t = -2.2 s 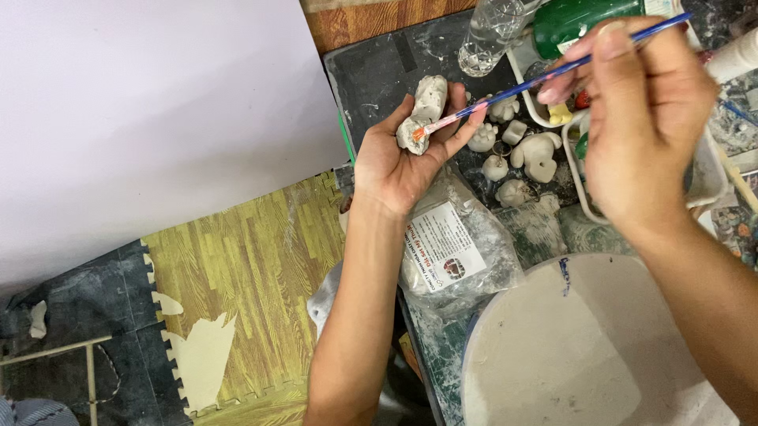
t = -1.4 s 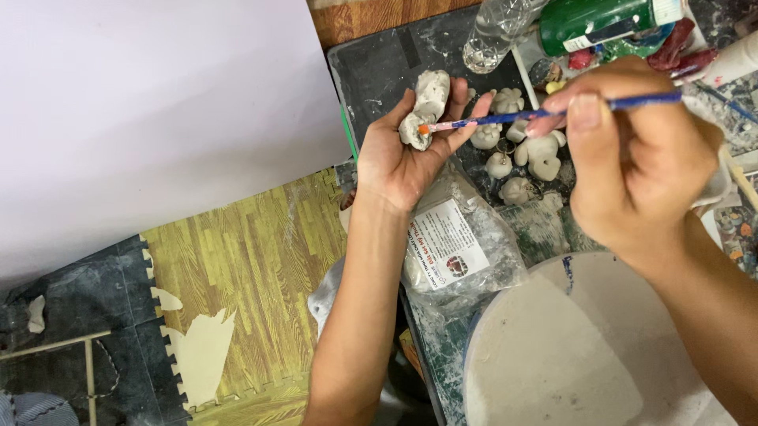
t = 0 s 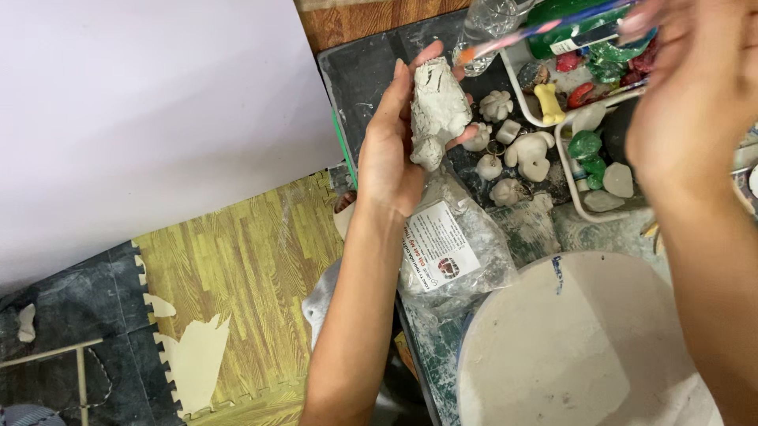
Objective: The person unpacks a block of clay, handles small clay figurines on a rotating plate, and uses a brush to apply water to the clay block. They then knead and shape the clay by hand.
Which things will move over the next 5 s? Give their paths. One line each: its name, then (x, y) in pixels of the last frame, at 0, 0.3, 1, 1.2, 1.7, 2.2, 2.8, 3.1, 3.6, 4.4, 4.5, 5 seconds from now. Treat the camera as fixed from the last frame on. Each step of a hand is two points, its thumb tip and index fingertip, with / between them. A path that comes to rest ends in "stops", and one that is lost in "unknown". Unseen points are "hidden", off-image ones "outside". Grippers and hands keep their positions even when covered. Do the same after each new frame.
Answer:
lump of pale grey clay: (438, 110) (446, 115) (448, 118) (446, 115) (441, 118) (442, 116) (445, 122) (441, 121) (440, 125) (438, 123) (437, 124) (447, 129)
blue paintbrush with orange bristles: (568, 20) (567, 36) (575, 46) (584, 41) (521, 10) (545, 24) (585, 47) (581, 74) (603, 52) (509, 7) (510, 7) (576, 62)
left hand: (396, 70)/(438, 45) (399, 67)/(448, 48) (397, 66)/(451, 47) (397, 65)/(453, 47) (409, 76)/(446, 54) (409, 74)/(445, 54) (410, 78)/(449, 58) (410, 78)/(448, 58) (412, 79)/(454, 64) (410, 77)/(446, 65) (412, 78)/(447, 66) (429, 80)/(466, 73)
right hand: (680, 21)/(639, 57) (656, 30)/(616, 64) (643, 47)/(605, 75) (650, 47)/(613, 72) (642, 3)/(625, 16) outside/(683, 5) (653, 30)/(619, 43) (623, 75)/(606, 71) (686, 37)/(650, 61) outside/(634, 10) outside/(661, 19) (658, 56)/(637, 88)

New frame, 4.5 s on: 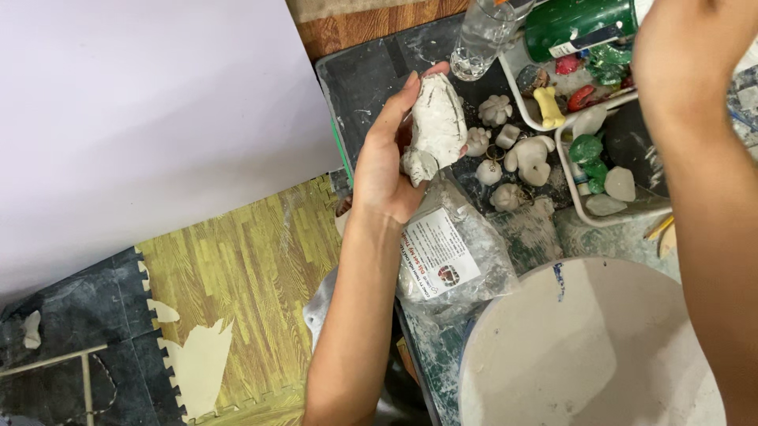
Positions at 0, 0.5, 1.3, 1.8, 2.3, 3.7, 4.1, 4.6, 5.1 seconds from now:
lump of pale grey clay: (436, 127) (446, 132) (444, 136) (445, 133) (425, 122) (434, 119) (437, 118) (433, 116) (455, 126)
blue paintbrush with orange bristles: (512, 2) (580, 60) (579, 44) (505, 12) hidden (591, 140) (579, 118) (566, 94) (554, 72)
left hand: (409, 80)/(445, 67) (426, 83)/(465, 74) (426, 85)/(467, 79) (423, 85)/(460, 74) (400, 79)/(431, 59) (402, 79)/(435, 61) (401, 78)/(428, 57) (394, 76)/(429, 55) (404, 76)/(463, 61)
right hand: outside/(671, 12) (666, 54)/(644, 86) (661, 35)/(646, 67) outside/(644, 20) (699, 8)/(678, 41) (640, 138)/(623, 127) outside/(634, 25) (702, 5)/(681, 31) (634, 48)/(604, 85)

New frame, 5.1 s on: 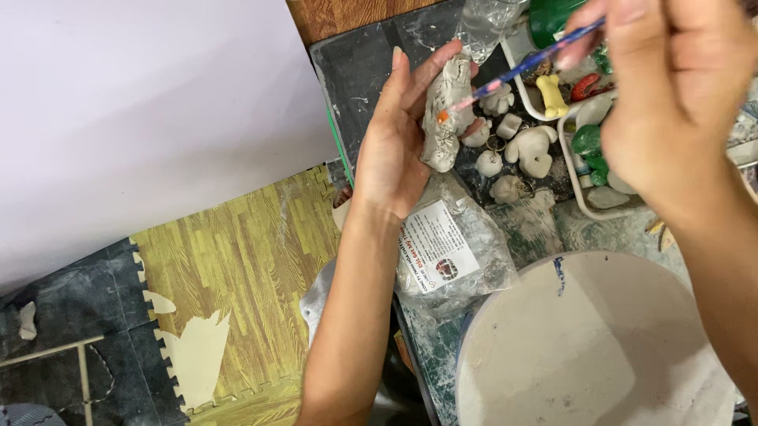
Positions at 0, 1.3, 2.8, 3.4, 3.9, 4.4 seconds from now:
lump of pale grey clay: (448, 112) (468, 121) outside outside outside outside
blue paintbrush with orange bristles: (547, 53) (522, 2) hidden hidden hidden hidden
left hand: (394, 60)/(455, 45) (463, 96)/(485, 63) outside outside outside outside
right hand: (629, 26)/(599, 66) (596, 18)/outside outside outside outside outside

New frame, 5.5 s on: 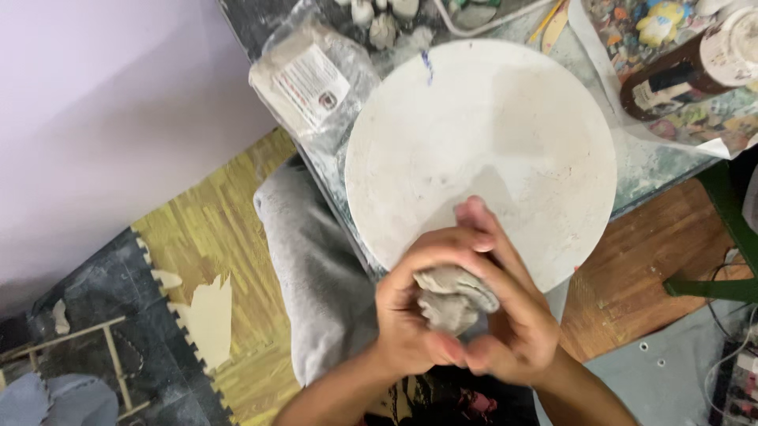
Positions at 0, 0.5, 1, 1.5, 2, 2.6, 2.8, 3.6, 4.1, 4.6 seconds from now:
lump of pale grey clay: (454, 298) (447, 231) (450, 250) (473, 270) (481, 230) (501, 205) (525, 203) (510, 196) (459, 212) (434, 234)
left hand: (462, 342)/(469, 251) (421, 181)/(465, 186) (436, 170)/(478, 220) (487, 187)/(497, 271) (459, 147)/(502, 218) (346, 124)/(449, 105) (347, 114)/(436, 94) (460, 123)/(528, 117) (418, 129)/(487, 169) (456, 162)/(441, 233)
right hand: (477, 354)/(467, 238) (444, 286)/(476, 183) (449, 322)/(492, 175) (576, 190)/(446, 191) (599, 155)/(478, 134) (540, 162)/(469, 152) (573, 170)/(497, 154) (468, 207)/(475, 191) (416, 269)/(481, 143) (550, 216)/(504, 138)

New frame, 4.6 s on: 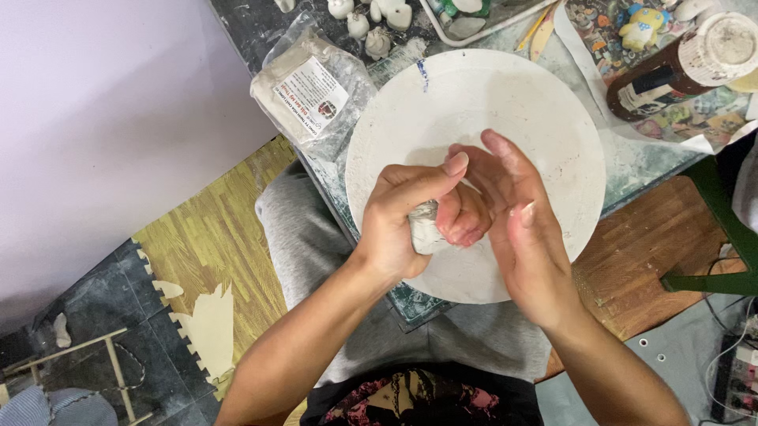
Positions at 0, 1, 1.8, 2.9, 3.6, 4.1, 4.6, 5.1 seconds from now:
lump of pale grey clay: (430, 227) (459, 243) (460, 224) (433, 174) (462, 177) (457, 192) (461, 210) (466, 228)
left hand: (448, 159)/(436, 226) (410, 170)/(500, 153) (480, 271)/(469, 164) (448, 208)/(437, 133) (451, 228)/(439, 144) (440, 226)/(439, 169) (445, 269)/(441, 189) (448, 242)/(461, 207)
right hand: (534, 204)/(493, 136) (504, 245)/(467, 195) (468, 253)/(463, 179) (440, 199)/(433, 128) (472, 210)/(466, 142) (462, 224)/(458, 150) (515, 216)/(474, 172) (490, 255)/(487, 193)

